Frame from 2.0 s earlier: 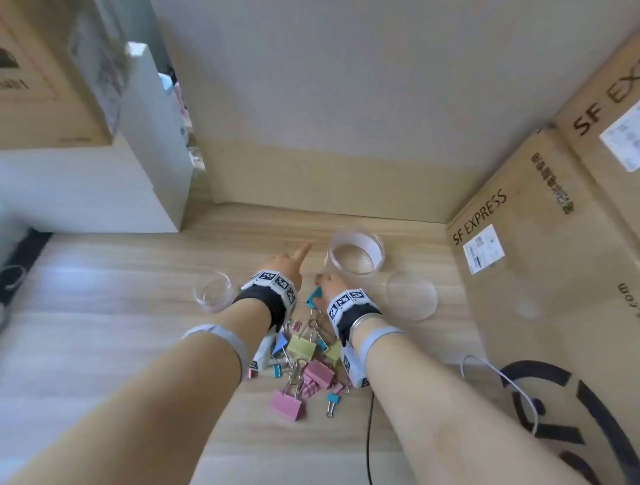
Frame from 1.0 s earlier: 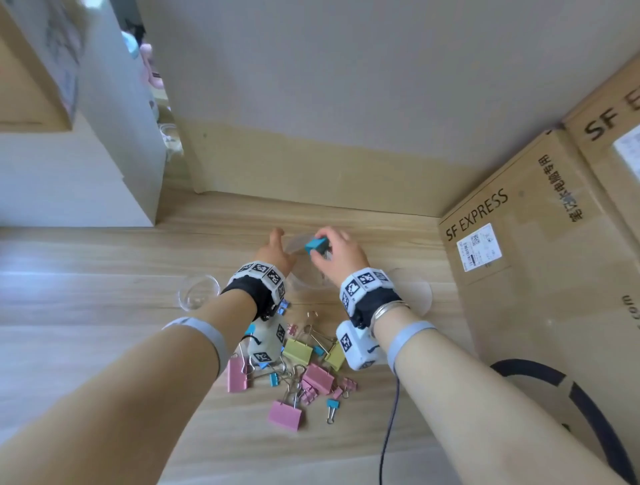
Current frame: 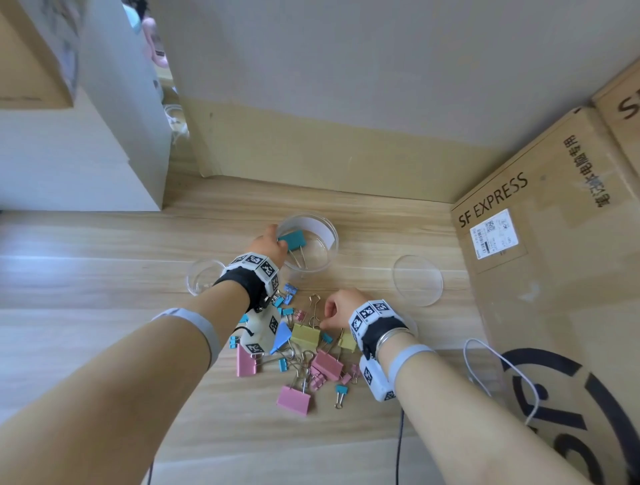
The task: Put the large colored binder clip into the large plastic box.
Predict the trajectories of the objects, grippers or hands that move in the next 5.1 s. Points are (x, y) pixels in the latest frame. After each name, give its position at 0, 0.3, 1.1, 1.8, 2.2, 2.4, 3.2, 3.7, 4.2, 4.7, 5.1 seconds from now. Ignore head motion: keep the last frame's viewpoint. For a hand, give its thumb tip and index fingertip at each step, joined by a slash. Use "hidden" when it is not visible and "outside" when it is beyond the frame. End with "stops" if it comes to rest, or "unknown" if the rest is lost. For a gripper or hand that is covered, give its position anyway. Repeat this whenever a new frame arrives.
large clear plastic box: (307, 244) (308, 244) (308, 252) (304, 252) (303, 253) (302, 252) (297, 253) (320, 263) (323, 267) (322, 268) (317, 274)
large yellow binder clip: (347, 341) (348, 341) (323, 242) (305, 275) stops
large yellow binder clip: (305, 336) (305, 336) (305, 336) (305, 336) (305, 336) (329, 315) (307, 290) stops
large pink binder clip: (327, 365) (327, 365) (327, 365) (327, 365) (327, 365) (327, 365) (327, 365) (327, 365) (333, 370) (363, 330) (317, 293)
left hand: (278, 242)/(278, 231) (278, 242)/(278, 230) (282, 247)/(282, 235) (274, 246)/(274, 235) (273, 248)/(272, 238) (273, 247)/(272, 237) (264, 250)/(268, 234) (289, 259)/(293, 244) (295, 263)/(296, 251) (295, 264)/(296, 251) (294, 269)/(296, 255)
right hand: (324, 325)/(328, 320) (330, 324)/(330, 321) (322, 227)/(320, 226) (332, 274)/(336, 286) (306, 311)/(321, 321) (329, 288)/(330, 299) (340, 243)/(335, 252) (339, 327)/(350, 326) (335, 330)/(346, 319) (358, 282)/(353, 278) (340, 255)/(336, 255)

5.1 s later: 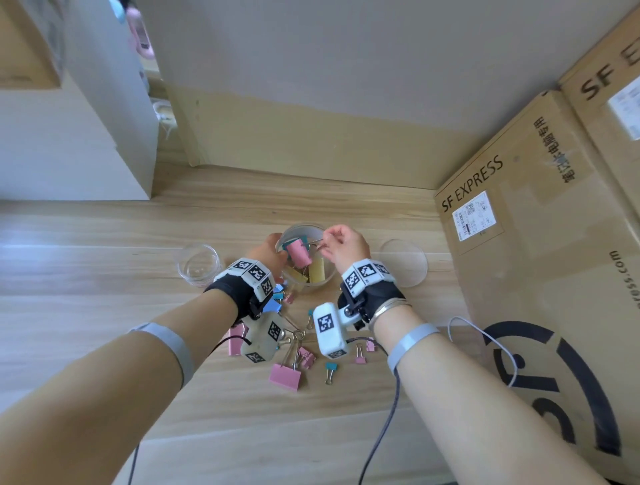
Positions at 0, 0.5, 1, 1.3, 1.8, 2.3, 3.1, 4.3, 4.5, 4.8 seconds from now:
large clear plastic box: (306, 257) (264, 246) (253, 247) (257, 241) (279, 256) (304, 253) (324, 267) (316, 278) (324, 279) (336, 273)
large pink binder clip: (299, 253) (202, 275) stops
large blue binder clip: (272, 306) (272, 306) (262, 310) (290, 261) (271, 251) (321, 283) stops
large teal binder clip: hidden (241, 295) (241, 295) (241, 295) (241, 295) (241, 295) (295, 234) (346, 319) stops
large pink binder clip: (236, 340) (236, 340) (236, 340) (236, 340) (236, 340) (236, 340) (236, 340) hidden hidden (275, 280)
left hand: (283, 252)/(285, 239) (233, 247)/(230, 228) (223, 245)/(220, 229) (231, 244)/(224, 227) (256, 260)/(255, 235) (259, 247)/(254, 247) (307, 239)/(299, 218) (250, 349)/(254, 328) (258, 333)/(266, 307) (274, 294)/(273, 268)
right hand: (327, 236)/(322, 237) (304, 283)/(295, 287) (276, 304)/(277, 298) (305, 255)/(307, 252) (294, 239)/(293, 238) (330, 252)/(327, 259) (345, 271)/(339, 277) (338, 285)/(333, 283) (345, 286)/(342, 284) (354, 285)/(351, 285)

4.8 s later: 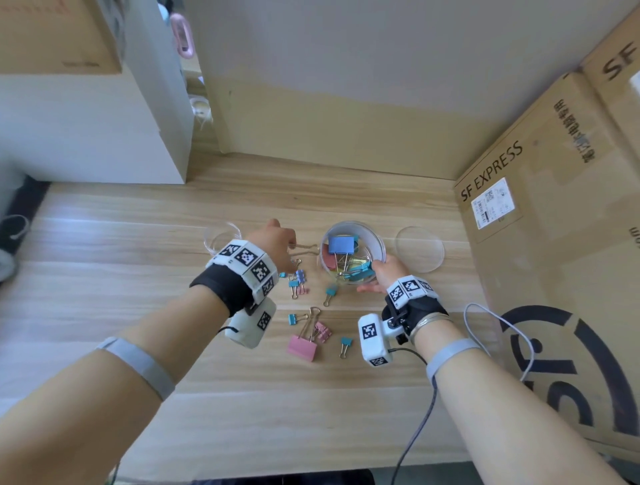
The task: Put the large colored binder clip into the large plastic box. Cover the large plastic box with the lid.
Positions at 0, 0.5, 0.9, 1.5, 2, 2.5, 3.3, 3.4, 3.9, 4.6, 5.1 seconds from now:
large clear plastic box: (352, 253) (352, 253) (351, 257) (360, 259) (359, 263) (362, 258) (358, 242) (359, 232) (334, 219) (338, 229) (340, 229)
large clear round lid: (419, 249) (419, 249) (419, 249) (419, 249) (419, 249) (419, 249) (419, 249) (419, 249) (419, 249) (417, 246) (397, 245)
large pink binder clip: (294, 250) (318, 258) (336, 265) (330, 206) stops
large pink binder clip: (302, 348) (302, 348) (302, 348) (302, 348) (309, 318) (318, 284) (338, 229) stops
left hand: (293, 266)/(292, 244) (351, 262)/(345, 236) (340, 252)/(336, 252) (336, 291)/(320, 289) (314, 323)/(317, 300) (324, 252)/(323, 253) (337, 225)/(325, 208) (339, 223)/(334, 206) (320, 222)/(315, 200) (319, 225)/(317, 209) (315, 222)/(317, 207)
right hand: (369, 264)/(366, 265) (360, 263)/(351, 265) (366, 266)/(359, 266) (377, 267)/(374, 266) (371, 274)/(371, 270) (378, 267)/(374, 266) (370, 252)/(371, 254) (373, 245)/(372, 244) (367, 252)/(360, 252) (415, 254)/(439, 247) (386, 243)/(418, 225)

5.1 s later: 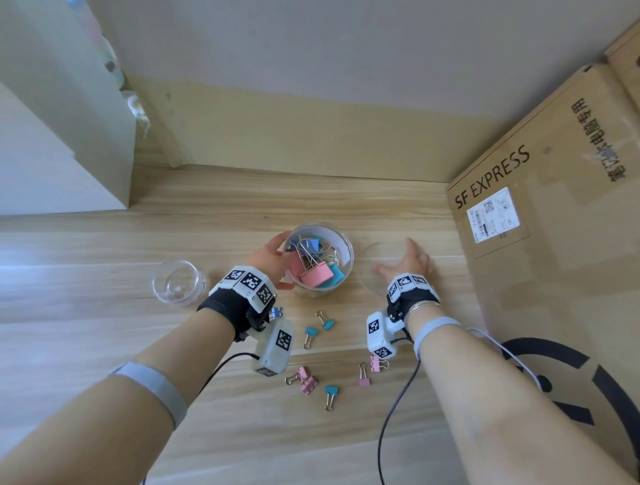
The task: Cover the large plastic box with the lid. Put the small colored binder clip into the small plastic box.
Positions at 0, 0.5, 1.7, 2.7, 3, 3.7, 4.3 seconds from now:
large clear plastic box: (319, 258) (316, 259) (311, 265) (295, 217) (257, 187) (251, 189) (251, 189)
large clear round lid: (386, 267) (327, 229) (311, 256) (294, 209) (254, 178) (249, 177) (249, 177)
small clear plastic box: (179, 283) (179, 283) (179, 283) (179, 283) hidden hidden (237, 284)
bunch of small yellow and blue binder clips: (255, 303) (255, 303) (255, 303) (255, 303) (255, 303) (255, 303) (270, 315)
left hand: (289, 253)/(291, 231) (293, 246)/(294, 231) (309, 302)/(290, 234) (283, 249)/(260, 194) (245, 216)/(225, 166) (229, 260)/(209, 234) (248, 303)/(239, 255)
right hand: (374, 266)/(410, 241) (334, 239)/(336, 229) (293, 261)/(322, 215) (313, 209)/(323, 194) (268, 182)/(285, 162) (264, 278)/(260, 267) (271, 322)/(272, 311)

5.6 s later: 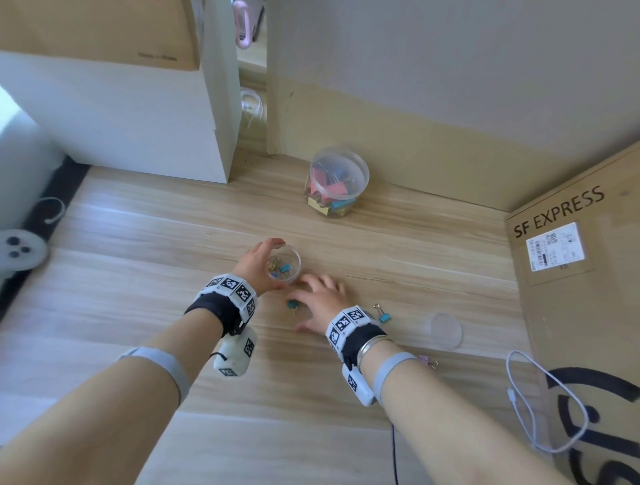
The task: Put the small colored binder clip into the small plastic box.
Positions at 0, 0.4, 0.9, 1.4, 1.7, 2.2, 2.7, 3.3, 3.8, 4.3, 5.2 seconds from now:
small clear plastic box: (283, 265) (291, 267) (313, 280) (318, 285) (318, 285) (316, 288) (316, 289) (326, 298) (326, 299) (327, 301) (319, 302)
bunch of small blue and teal binder clips: (293, 304) (331, 296) (318, 279) hidden hidden hidden hidden hidden hidden hidden hidden
bunch of small blue and teal binder clips: (345, 305) (345, 305) (345, 305) (354, 321) (352, 302) (316, 290) hidden hidden hidden hidden hidden
bunch of small teal and pink binder clips: (330, 326) (330, 326) (330, 326) (330, 326) (330, 326) (330, 326) (339, 326) (324, 293) hidden hidden hidden
bunch of small pink binder clips: (359, 362) (359, 362) (359, 362) (359, 362) (359, 362) (359, 362) (359, 362) (359, 362) (357, 340) (336, 294) hidden
left hand: (289, 288)/(282, 243) (293, 291)/(290, 247) (315, 304)/(313, 260) (319, 312)/(318, 265) (319, 311)/(318, 265) (317, 315)/(316, 269) (317, 314)/(316, 269) (326, 324)/(326, 278) (326, 323)/(327, 277) (330, 326)/(329, 277) (319, 328)/(320, 280)
right hand: (295, 328)/(288, 298) (333, 298)/(324, 302) (346, 288)/(346, 265) (355, 332)/(347, 318) (347, 313)/(347, 297) (336, 310)/(336, 296) (341, 335)/(334, 328) (357, 324)/(356, 300) (361, 341)/(351, 336) (335, 303)/(335, 282) (335, 335)/(340, 324)

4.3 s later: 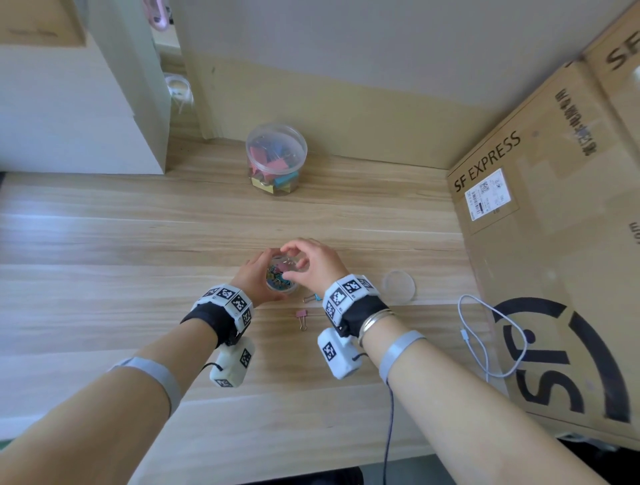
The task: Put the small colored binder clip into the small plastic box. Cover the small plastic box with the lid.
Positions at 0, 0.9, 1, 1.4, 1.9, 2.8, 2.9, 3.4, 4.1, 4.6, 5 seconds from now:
small clear plastic box: (281, 275) (273, 278) (273, 278) (279, 279) (307, 285) (308, 287) (306, 286) (305, 286) (305, 289) (309, 281) (310, 278)
small clear round lid: (398, 287) (398, 287) (398, 287) (398, 287) (398, 287) (398, 287) (398, 287) (398, 287) (398, 287) (393, 283) (315, 272)
small pink binder clip: (301, 316) (301, 316) (302, 314) (313, 278) hidden hidden hidden hidden hidden hidden hidden
small teal binder clip: (343, 342) (343, 342) (343, 342) (343, 342) (343, 342) (343, 342) (343, 342) (339, 324) (314, 290) hidden hidden
left hand: (287, 298)/(281, 253) (277, 302)/(273, 257) (276, 304)/(272, 257) (282, 304)/(279, 259) (307, 310)/(307, 266) (311, 311)/(309, 266) (308, 312)/(307, 266) (307, 312)/(305, 267) (309, 317)/(306, 267) (314, 307)/(309, 261) (315, 304)/(303, 259)
right hand: (285, 274)/(282, 254) (292, 306)/(296, 295) (296, 327)/(296, 310) (307, 283)/(305, 281) (355, 328)/(367, 305) (321, 285)/(324, 272) (331, 297)/(333, 288) (337, 328)/(341, 323) (318, 281)/(322, 277) (381, 294)/(385, 266) (310, 288)/(303, 253)

